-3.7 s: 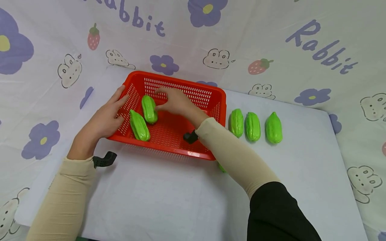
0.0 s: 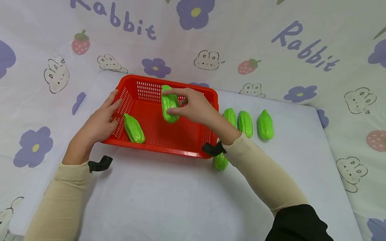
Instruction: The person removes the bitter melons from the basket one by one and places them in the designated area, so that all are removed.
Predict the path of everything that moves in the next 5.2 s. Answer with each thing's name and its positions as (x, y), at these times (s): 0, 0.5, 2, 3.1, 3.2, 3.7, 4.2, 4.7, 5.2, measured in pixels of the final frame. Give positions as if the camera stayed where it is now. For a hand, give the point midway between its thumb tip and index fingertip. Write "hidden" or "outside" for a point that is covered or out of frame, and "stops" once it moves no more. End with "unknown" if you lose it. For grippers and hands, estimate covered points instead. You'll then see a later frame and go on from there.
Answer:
green bitter melon: (169, 104) (179, 106) (208, 116) (228, 124) (230, 126) (242, 131) (246, 141) (247, 152) (247, 156)
right hand: (170, 106) (180, 106) (208, 114) (226, 122) (228, 123) (239, 128) (243, 136) (243, 145) (243, 149)

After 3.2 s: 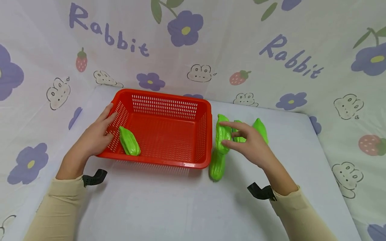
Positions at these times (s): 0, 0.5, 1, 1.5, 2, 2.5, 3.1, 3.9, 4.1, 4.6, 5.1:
green bitter melon: (223, 135) (235, 140) (240, 148) (241, 160) (240, 163) stops
right hand: (222, 132) (233, 136) (237, 144) (238, 153) (238, 157) (237, 161) (238, 160) (242, 144) (238, 137) (225, 127) (207, 121)

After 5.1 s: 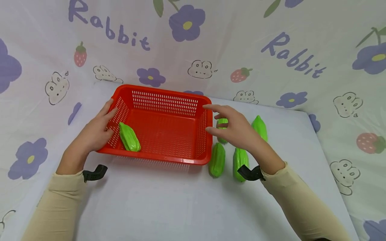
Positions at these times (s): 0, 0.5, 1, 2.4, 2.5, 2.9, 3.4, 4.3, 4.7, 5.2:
green bitter melon: (129, 138) (129, 138) (129, 138) (129, 138) (129, 138) (129, 138) (129, 138) (129, 137) (131, 137) (141, 125)
right hand: (208, 119) (193, 114) (184, 113) (143, 116) (142, 116) (141, 118) (138, 123) (133, 132) (134, 131) (145, 121)

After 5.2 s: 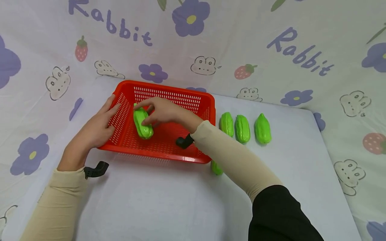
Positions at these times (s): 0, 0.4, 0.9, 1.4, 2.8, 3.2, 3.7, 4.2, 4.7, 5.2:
green bitter melon: (143, 123) (156, 120) (170, 118) (180, 119) (219, 125) (236, 126) (246, 133) (259, 140) (263, 149) (270, 155)
right hand: (147, 118) (159, 116) (173, 114) (182, 114) (220, 119) (236, 122) (246, 127) (256, 133) (261, 140) (265, 146)

